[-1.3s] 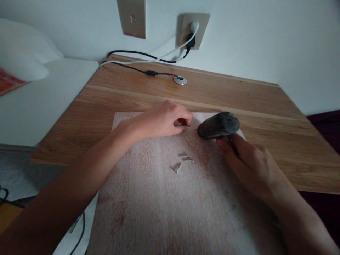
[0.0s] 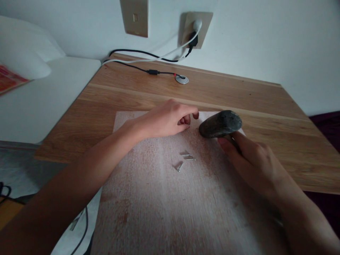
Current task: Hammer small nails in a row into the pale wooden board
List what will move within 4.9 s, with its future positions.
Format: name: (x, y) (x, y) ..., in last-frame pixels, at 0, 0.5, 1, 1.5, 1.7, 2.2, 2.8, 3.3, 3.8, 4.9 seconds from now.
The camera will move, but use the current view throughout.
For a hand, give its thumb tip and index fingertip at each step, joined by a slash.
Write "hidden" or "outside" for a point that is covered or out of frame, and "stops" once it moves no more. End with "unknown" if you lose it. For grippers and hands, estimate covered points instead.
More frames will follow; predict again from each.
dark-headed hammer: (221, 124) (215, 116) (222, 118) (213, 118) (220, 118) (209, 121) (219, 119) (217, 119) (217, 124) (215, 114)
left hand: (184, 124)/(194, 125) (184, 126)/(201, 120) (182, 123)/(200, 116) (183, 126)/(203, 118) (182, 125)/(201, 117) (181, 124)/(199, 119) (181, 124)/(199, 120) (185, 126)/(201, 118) (184, 124)/(196, 122) (185, 130)/(186, 126)
right hand: (220, 140)/(223, 147) (213, 134)/(215, 140) (223, 135)/(230, 145) (212, 136)/(218, 145) (220, 136)/(226, 144) (211, 137)/(216, 145) (218, 138)/(220, 144) (215, 139)/(221, 147) (216, 141)/(221, 150) (213, 135)/(221, 144)

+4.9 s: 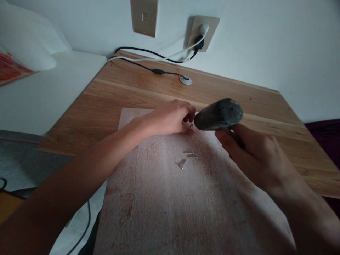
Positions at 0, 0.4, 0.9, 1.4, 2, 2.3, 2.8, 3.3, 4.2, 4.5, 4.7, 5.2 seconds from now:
dark-headed hammer: (219, 115) (220, 120) (221, 119) (218, 115) (227, 136) stops
small silver nail: (188, 152) (188, 152) (188, 152) (188, 152) (188, 152) (188, 152) (188, 152) (192, 152) (199, 150) (205, 123) (201, 122) (199, 125)
left hand: (189, 129)/(190, 125) (190, 126)/(189, 127) (190, 125)/(190, 129) (189, 131)/(192, 128) (190, 126)/(189, 129) (188, 125)/(190, 129) (190, 125)/(191, 128) (191, 152)/(191, 156) (194, 147)/(198, 153) (199, 122)/(205, 122) (196, 122)/(203, 122) (194, 123)/(202, 127)
right hand: (217, 134)/(224, 143) (220, 138)/(227, 147) (221, 137)/(228, 146) (217, 134)/(224, 143) (226, 152)/(227, 160) (226, 151)/(228, 157) (227, 150)/(226, 155) (227, 150)/(227, 156) (225, 150)/(229, 160) (227, 150)/(227, 157) stops

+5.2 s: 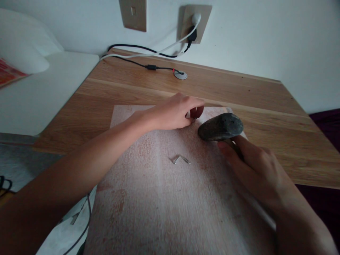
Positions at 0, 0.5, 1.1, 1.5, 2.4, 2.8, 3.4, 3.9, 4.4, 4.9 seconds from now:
dark-headed hammer: (221, 127) (221, 127) (221, 127) (221, 127) (221, 111) (230, 126) (222, 113) (230, 122) (231, 116) (232, 104)
small silver nail: (193, 119) (195, 119) (194, 119) (195, 121) (194, 121) (197, 121) (195, 121) (200, 121) stops
left hand: (187, 118)/(196, 121) (188, 117)/(197, 121) (187, 118)/(194, 121) (191, 120)/(195, 123) (189, 118)/(204, 115) (191, 118)/(204, 114) (191, 119)/(206, 113) (198, 122)/(195, 122) (193, 119)/(195, 122) (195, 124)/(195, 123)
right hand: (219, 143)/(222, 151) (220, 142)/(221, 151) (220, 142)/(223, 152) (220, 142)/(221, 151) (220, 131)/(224, 140) (227, 141)/(233, 153) (223, 131)/(228, 140) (227, 138)/(233, 148) (228, 133)/(233, 143) (225, 124)/(231, 136)

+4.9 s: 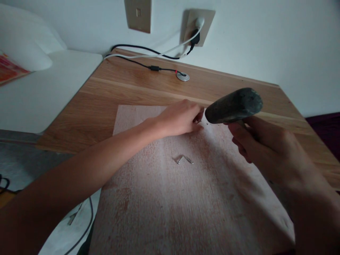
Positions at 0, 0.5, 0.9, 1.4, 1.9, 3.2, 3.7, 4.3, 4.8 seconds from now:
dark-headed hammer: (235, 106) (227, 124) (243, 104) (230, 118) (236, 110) (231, 118) (236, 139) stops
small silver nail: (188, 159) (188, 159) (188, 159) (188, 159) (188, 159) (188, 159) (188, 159) (205, 149) (210, 117)
left hand: (197, 125)/(198, 124) (196, 121)/(197, 122) (192, 120)/(197, 124) (197, 120)/(197, 122) (194, 121)/(198, 123) (195, 125)/(197, 124) (196, 136)/(198, 142) (197, 150)/(201, 152) (208, 119)/(214, 121)
right hand: (228, 126)/(233, 138) (228, 138)/(232, 148) (234, 124)/(239, 137) (228, 135)/(232, 145) (231, 128)/(235, 140) (229, 136)/(234, 147) (237, 156)/(239, 168) (238, 155)/(240, 168) (238, 155)/(235, 163)

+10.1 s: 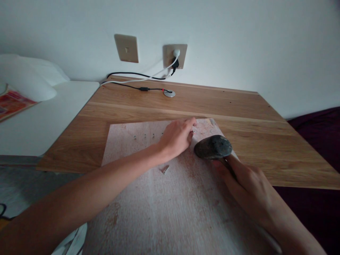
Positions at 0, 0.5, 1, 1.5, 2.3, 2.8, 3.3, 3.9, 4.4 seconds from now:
dark-headed hammer: (214, 147) (213, 147) (216, 123) (221, 136) (213, 123) (218, 133) (218, 133) (219, 126) (217, 132)
left hand: (190, 132)/(196, 128) (188, 132)/(197, 129) (190, 134)/(197, 125) (189, 132)/(195, 128) (190, 133)/(197, 125) (195, 132)/(192, 133) (192, 132)/(192, 136) (192, 133)/(192, 132) (193, 133)/(190, 133)
right hand: (215, 161)/(215, 168) (215, 161)/(216, 169) (215, 136)/(219, 146) (221, 149)/(224, 156) (213, 137)/(218, 145) (219, 146)/(217, 148) (217, 146)/(218, 151) (217, 141)/(221, 150) (217, 144)/(218, 149)

